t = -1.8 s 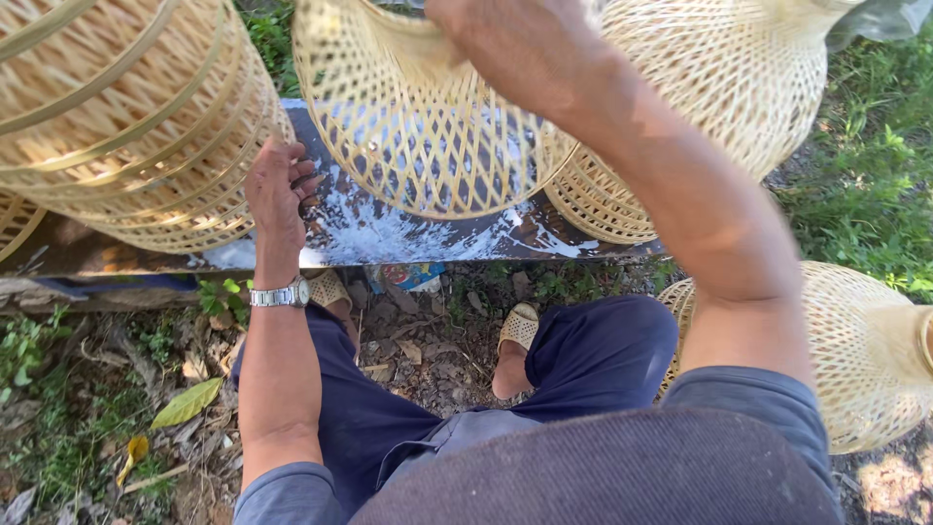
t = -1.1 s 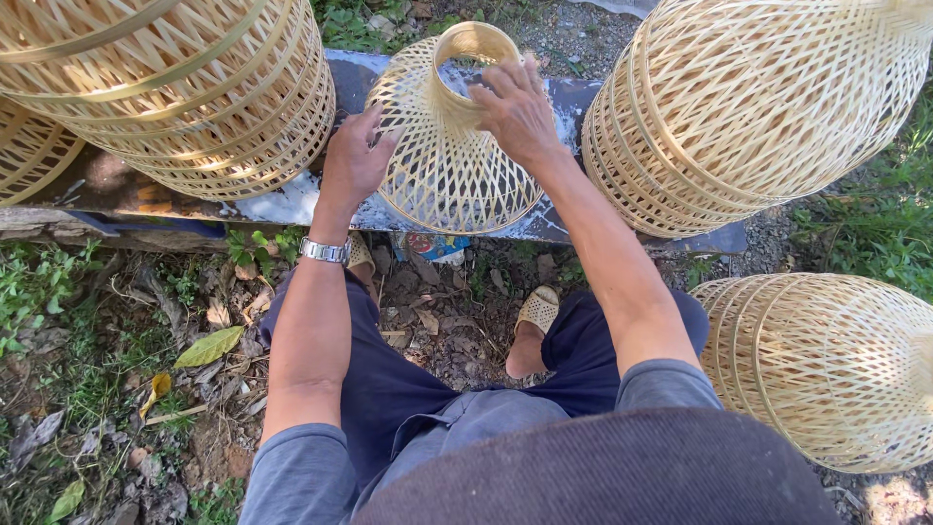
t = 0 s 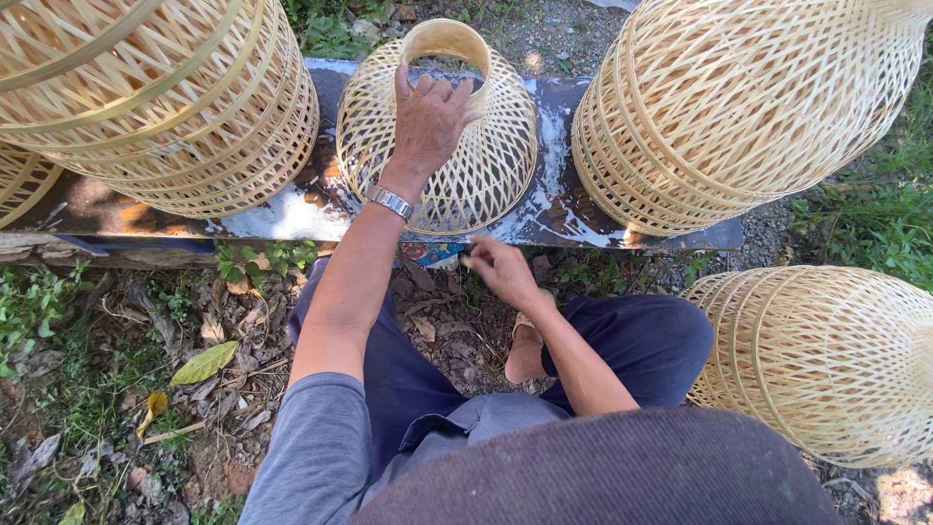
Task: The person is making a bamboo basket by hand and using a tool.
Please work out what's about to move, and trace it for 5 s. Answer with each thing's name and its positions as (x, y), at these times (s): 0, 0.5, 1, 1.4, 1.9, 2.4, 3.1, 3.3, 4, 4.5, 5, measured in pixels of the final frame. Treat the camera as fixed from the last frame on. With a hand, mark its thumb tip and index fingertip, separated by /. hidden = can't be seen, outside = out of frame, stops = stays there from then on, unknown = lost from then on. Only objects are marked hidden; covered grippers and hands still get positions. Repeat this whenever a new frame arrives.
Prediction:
small woven bamboo basket with round neck: (440, 131) (438, 134) (437, 132) (435, 130) (431, 136) (434, 137) (424, 136) (423, 134) (425, 135) (428, 136) (420, 131)
small metal cutting tool: (466, 258) hidden hidden hidden (468, 257) (464, 254) (479, 221) (474, 219) hidden hidden (476, 231)
left hand: (475, 114)/(467, 85) (453, 114)/(447, 91) (454, 112)/(448, 92) (449, 109)/(447, 102) (429, 109)/(445, 104) (448, 117)/(454, 96) (433, 107)/(441, 98) (449, 104)/(450, 94) (440, 109)/(444, 98) (442, 113)/(442, 106) (428, 112)/(429, 97)
right hand: (469, 262)/(472, 241) (439, 224)/(446, 197) (441, 223)/(447, 197) (447, 247)/(455, 223) (470, 264)/(475, 248) (464, 258)/(471, 242) (472, 226)/(481, 201) (467, 225)/(473, 198) (463, 215)/(469, 191) (452, 228)/(456, 206) (469, 239)/(476, 213)

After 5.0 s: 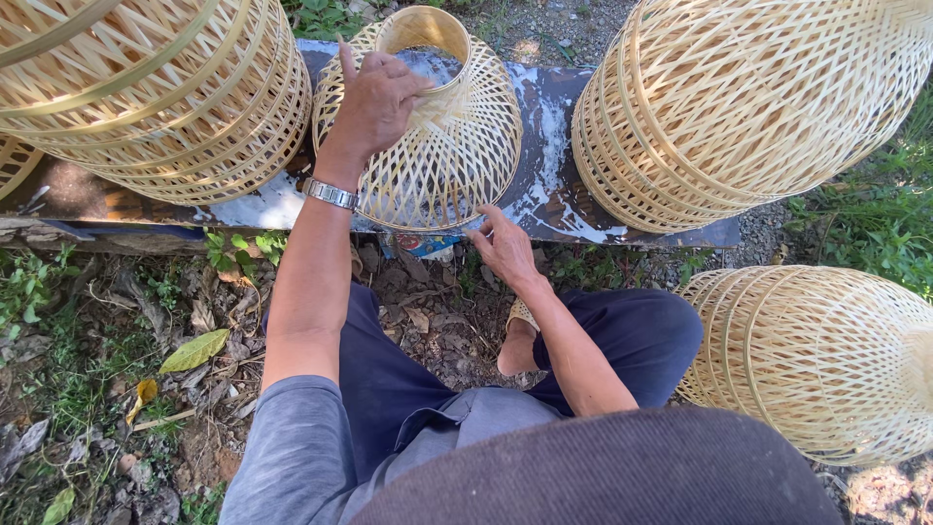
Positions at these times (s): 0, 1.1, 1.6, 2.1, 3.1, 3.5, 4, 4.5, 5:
left hand: (431, 106)/(432, 91) (429, 96)/(429, 92) (432, 102)/(435, 72) (420, 103)/(415, 85) (439, 104)/(438, 94) (435, 103)/(435, 94) (435, 103)/(436, 97) stops
right hand: (469, 237)/(477, 211) (453, 241)/(462, 207) (457, 227)/(468, 197) (392, 232)/(392, 187) (460, 226)/(467, 197) (446, 221)/(451, 195) (446, 219)/(451, 197) (445, 220)/(452, 199) (435, 229)/(443, 199)

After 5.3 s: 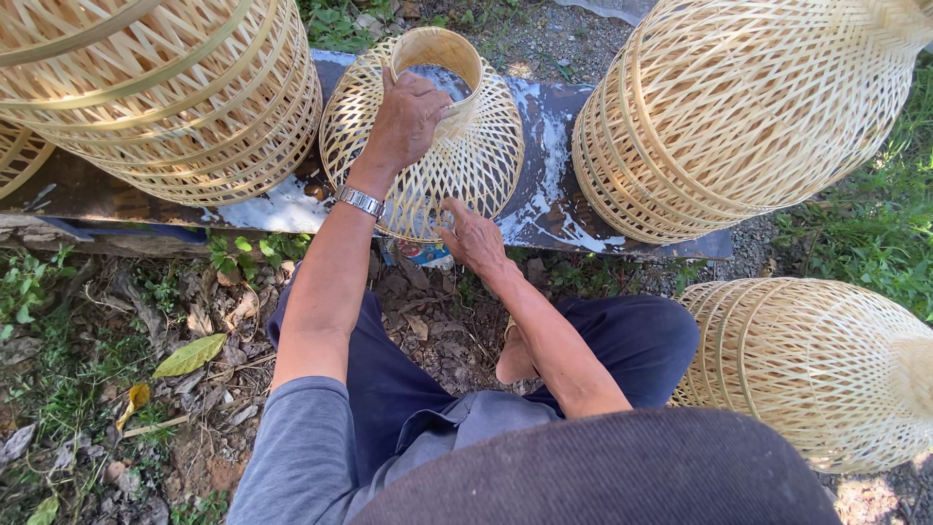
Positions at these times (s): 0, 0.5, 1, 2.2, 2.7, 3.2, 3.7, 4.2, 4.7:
small metal cutting tool: hidden (408, 267) (473, 231) (434, 262) hidden hidden hidden hidden hidden
left hand: (446, 115)/(448, 107) (463, 126)/(465, 120) (449, 107)/(447, 100) (446, 110)/(453, 99) (451, 107)/(447, 99) (452, 107)/(447, 103) (460, 128)/(460, 116) (451, 116)/(449, 113) (446, 115)/(446, 114)
right hand: (439, 232)/(447, 205) (407, 282)/(406, 235) (467, 238)/(479, 209) (435, 279)/(434, 242) (461, 229)/(472, 201) (453, 221)/(464, 195) (427, 266)/(426, 230) (464, 224)/(475, 196) (462, 219)/(476, 199)

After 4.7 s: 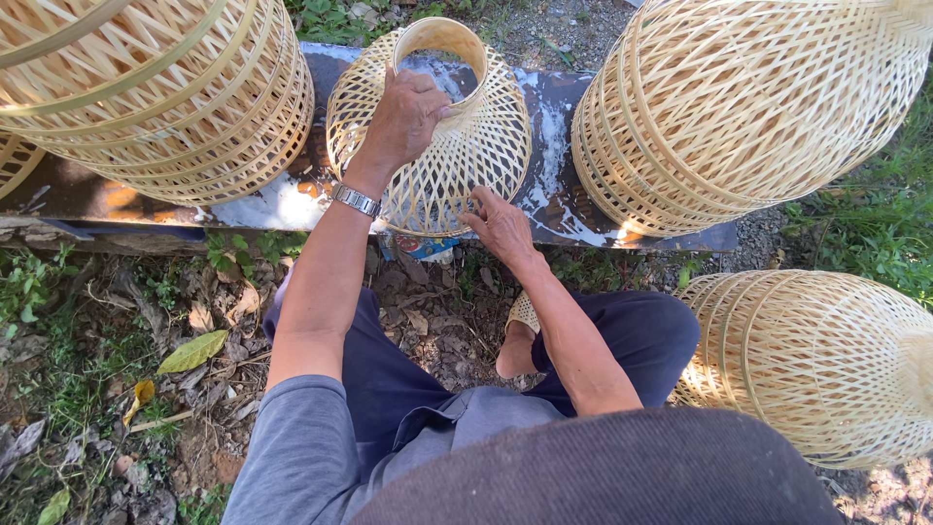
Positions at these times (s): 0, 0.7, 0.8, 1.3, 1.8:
small metal cutting tool: hidden (451, 284) (456, 281) (477, 238) hidden
left hand: (445, 114)/(445, 112) (435, 114)/(440, 108) (432, 118)/(437, 106) (373, 73)/(370, 64) (338, 60)/(336, 49)
right hand: (462, 219)/(476, 198) (450, 299)/(460, 277) (454, 298)/(463, 276) (478, 244)/(484, 227) (468, 115)/(467, 103)

